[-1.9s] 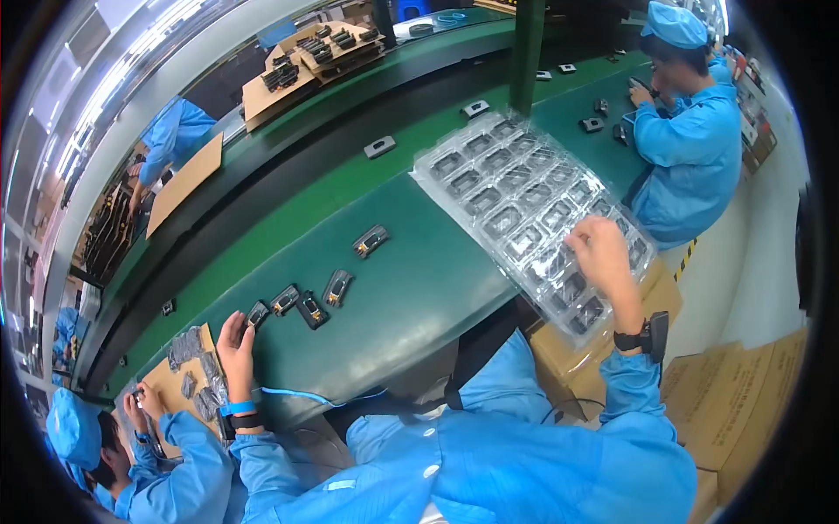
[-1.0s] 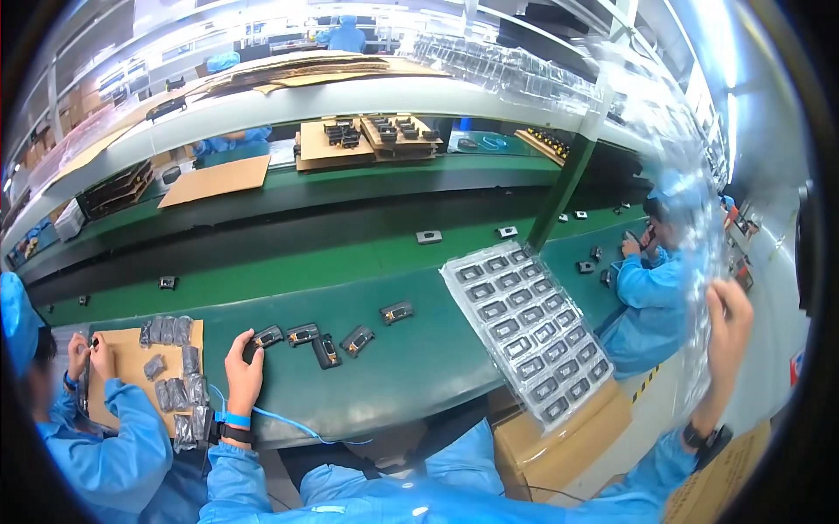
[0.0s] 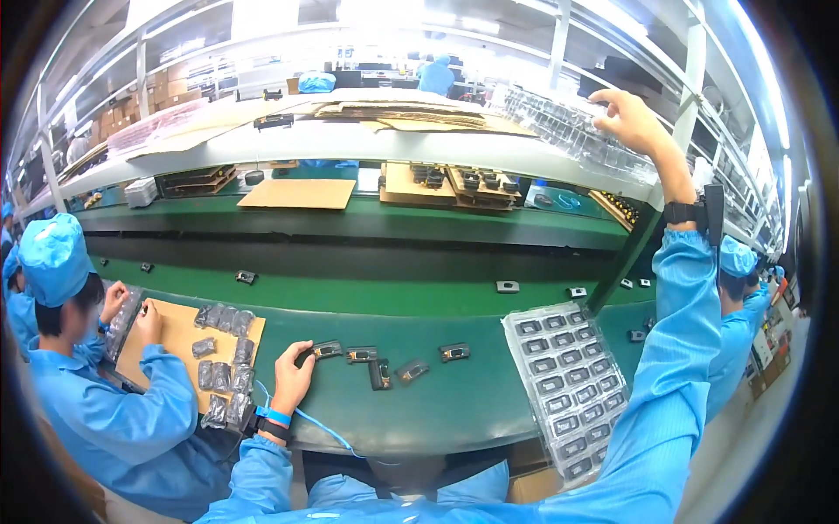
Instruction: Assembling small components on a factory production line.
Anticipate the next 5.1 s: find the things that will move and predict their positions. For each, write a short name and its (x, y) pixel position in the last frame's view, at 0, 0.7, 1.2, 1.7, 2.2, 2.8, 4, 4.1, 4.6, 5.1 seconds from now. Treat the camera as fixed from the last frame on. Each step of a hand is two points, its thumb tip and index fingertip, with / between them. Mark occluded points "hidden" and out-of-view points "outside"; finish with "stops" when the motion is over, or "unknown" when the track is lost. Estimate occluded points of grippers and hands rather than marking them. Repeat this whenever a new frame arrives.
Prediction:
clear plastic tray: (566, 126) (522, 58) hidden hidden hidden hidden hidden hidden hidden hidden
black device body: (326, 350) (326, 350) (326, 350) (336, 336) (396, 308) (388, 309) (400, 320) (394, 321) (390, 324) (397, 319)
gray device cover: hidden hidden hidden hidden hidden hidden (566, 386) (551, 368) (400, 323) (397, 320)
left hand: (312, 357)/(310, 345) (312, 359)/(311, 347) (319, 352)/(309, 338) (333, 334)/(329, 322) (393, 309)/(391, 299) (383, 313)/(377, 302) (406, 322)/(399, 310) (400, 322)/(394, 311) (388, 313)/(396, 311) (392, 320)/(392, 310)
right hand: (597, 126)/(593, 103) (506, 78)/(499, 67) (406, 112)/(400, 97) (372, 337)/(369, 323) (409, 312)/(407, 300) (392, 312)/(393, 303) (553, 384)/(564, 377) (544, 365)/(547, 363) (406, 330)/(406, 316) (407, 332)/(408, 310)

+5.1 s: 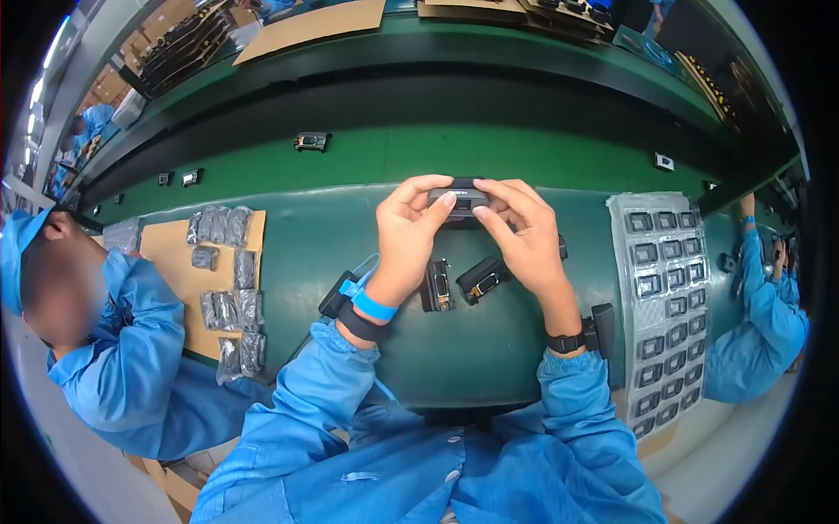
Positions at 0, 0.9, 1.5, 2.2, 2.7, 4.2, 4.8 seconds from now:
black device body: (460, 200) (464, 203) (462, 201) (512, 139) (589, 155) stops
black device body: (312, 141) (312, 141) (312, 141) (352, 138) (435, 151) (454, 204) (438, 191)
gray device cover: (460, 200) (466, 206) (462, 204) (512, 136) (590, 153) stops
gray device cover: hidden hidden hidden hidden hidden (633, 215) (482, 208)
left hand: (451, 198)/(451, 180) (451, 197)/(457, 182) (452, 199)/(454, 180) (364, 147)/(352, 131) (426, 149)/(426, 131) (465, 201)/(453, 176) (445, 184)/(443, 170)
right hand: (476, 218)/(478, 183) (481, 227)/(479, 189) (477, 219)/(472, 186) (523, 139)/(522, 122) (490, 190)/(489, 152) (619, 221)/(633, 216) (488, 211)/(485, 190)

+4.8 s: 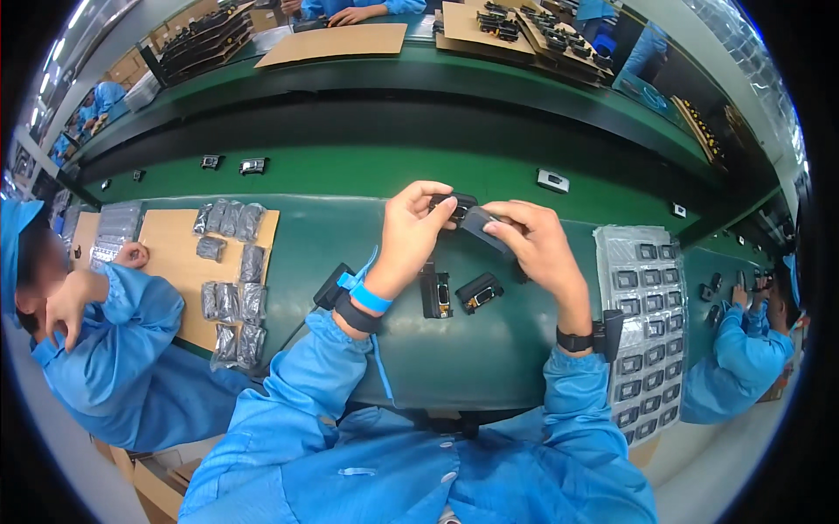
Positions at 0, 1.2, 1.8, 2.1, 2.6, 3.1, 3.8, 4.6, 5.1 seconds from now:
black device body: (452, 207) (465, 214) (526, 187) stops
black device body: (415, 262) (415, 262) (415, 262) (434, 240) (456, 212) (451, 220) (463, 217) (468, 226) (472, 227)
gray device cover: (486, 227) (465, 215) (527, 186) stops
gray device cover: hidden hidden hidden hidden hidden hidden (639, 271) (472, 225) (472, 226)
left hand: (454, 203)/(453, 191) (458, 209)/(461, 193) (417, 236)/(391, 219) (430, 236)/(425, 212) (452, 213)/(452, 197) (463, 228)/(462, 205) (469, 218)/(471, 200) (464, 213)/(476, 200) (464, 216)/(476, 205)
right hand: (491, 230)/(489, 212) (487, 219)/(484, 200) (453, 234)/(451, 213) (457, 240)/(452, 222) (473, 215)/(472, 197) (486, 232)/(482, 214) (643, 284)/(639, 275) (487, 228)/(485, 211) (476, 244)/(485, 210)

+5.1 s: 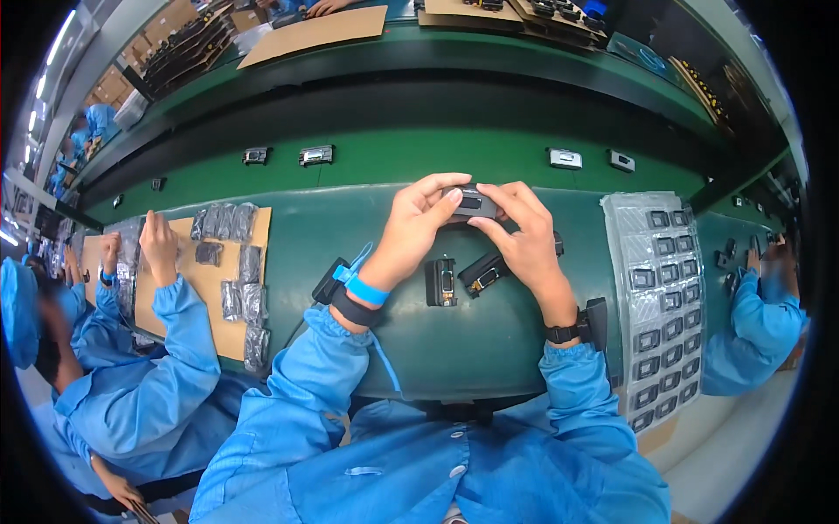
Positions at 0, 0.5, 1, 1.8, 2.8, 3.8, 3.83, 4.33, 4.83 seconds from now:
black device body: (472, 204) (458, 207) (500, 141) (589, 150) stops
black device body: (316, 155) (316, 155) (316, 155) (357, 146) (497, 195) (530, 227) (531, 227) (513, 217) (474, 194)
gray device cover: (473, 203) (455, 205) (498, 140) (590, 149) stops
gray device cover: hidden hidden hidden hidden (648, 278) (637, 277) (637, 279) (553, 219) (476, 198)
left hand: (458, 193)/(471, 180) (463, 198)/(472, 179) (342, 153)/(316, 138) (367, 151)/(354, 132) (462, 199)/(458, 179) (455, 195)/(448, 176) (452, 195)/(445, 176) (468, 199)/(467, 185) (459, 188)/(468, 177)
right hand: (476, 222)/(482, 186) (488, 210)/(483, 189) (524, 143)/(521, 130) (475, 201)/(471, 191) (476, 200)/(475, 178) (648, 292)/(644, 282) (648, 290)/(644, 281) (557, 220)/(555, 207) (493, 196)/(488, 182)

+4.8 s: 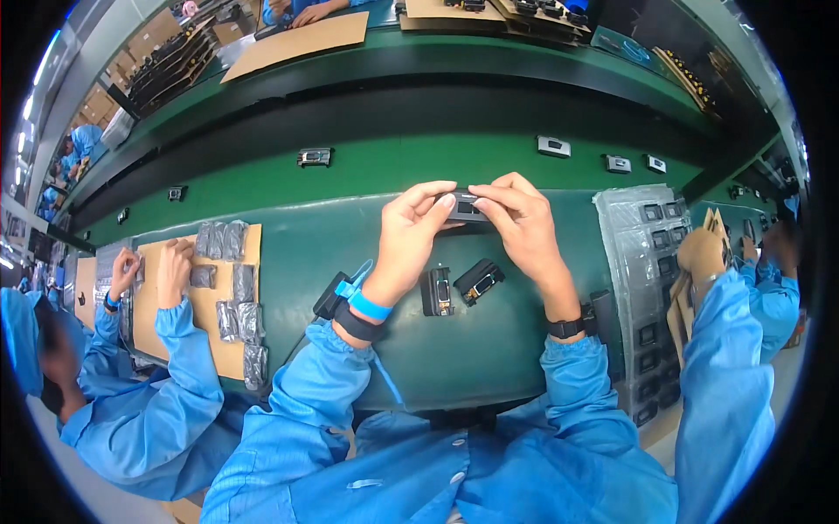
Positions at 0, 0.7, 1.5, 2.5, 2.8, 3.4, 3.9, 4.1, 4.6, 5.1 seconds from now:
black device body: (461, 207) (463, 211) (447, 206) (433, 199) (435, 199) (438, 205) (453, 212) (455, 208) (456, 207) (460, 212)
left hand: (447, 198)/(455, 186) (453, 207)/(459, 189) (435, 193)/(445, 184) (445, 203)/(433, 181) (443, 200)/(432, 180) (433, 193)/(441, 184) (439, 196)/(452, 189) stops
right hand: (482, 203)/(475, 189) (485, 207)/(478, 194) (477, 219)/(484, 182) (459, 239)/(462, 204) (478, 226)/(471, 194) (468, 228)/(472, 189) (465, 234)/(466, 196) (465, 230)/(463, 192) (476, 213)/(467, 190) (481, 215)/(478, 185)

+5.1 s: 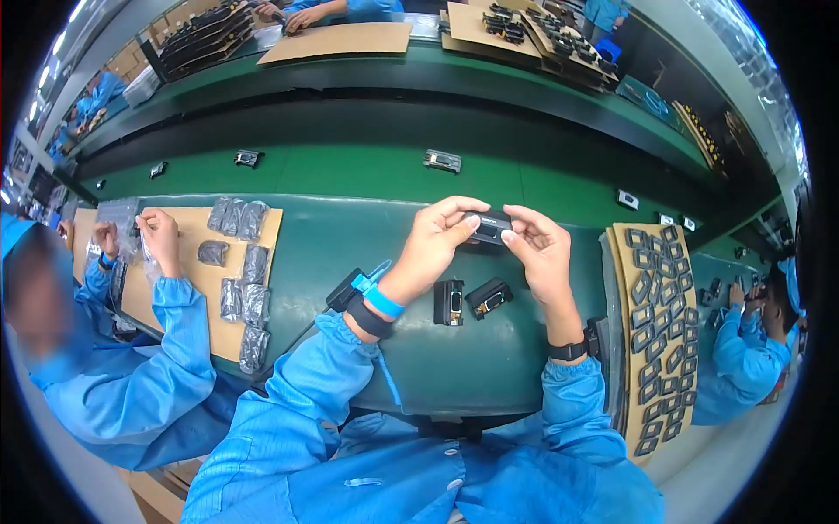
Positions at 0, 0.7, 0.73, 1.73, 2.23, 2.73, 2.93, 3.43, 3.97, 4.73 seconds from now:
black device body: (488, 229) hidden hidden (581, 181) stops
black device body: (442, 161) (442, 161) (442, 161) (500, 215) (491, 215) (492, 220) (473, 197) (450, 221) (464, 214) (448, 213)
gray device cover: (489, 227) hidden hidden (582, 180) stops
gray device cover: hidden hidden hidden hidden hidden hidden hidden hidden (643, 258) (603, 189)
left hand: (477, 220)/(487, 205) (445, 203)/(439, 180) (445, 204)/(439, 181) (474, 218)/(475, 203) (465, 221)/(465, 206) (469, 224)/(460, 209) (464, 202)/(454, 186) (474, 214)/(466, 197) (467, 208)/(461, 190) (473, 204)/(466, 190)
right hand: (504, 235)/(506, 207) (509, 157)/(513, 138) (495, 162)/(497, 143) (493, 223)/(490, 200) (482, 224)/(481, 204) (492, 225)/(488, 209) (576, 226)/(578, 207) (545, 287)/(546, 259) (636, 258)/(653, 245) (601, 201)/(600, 192)

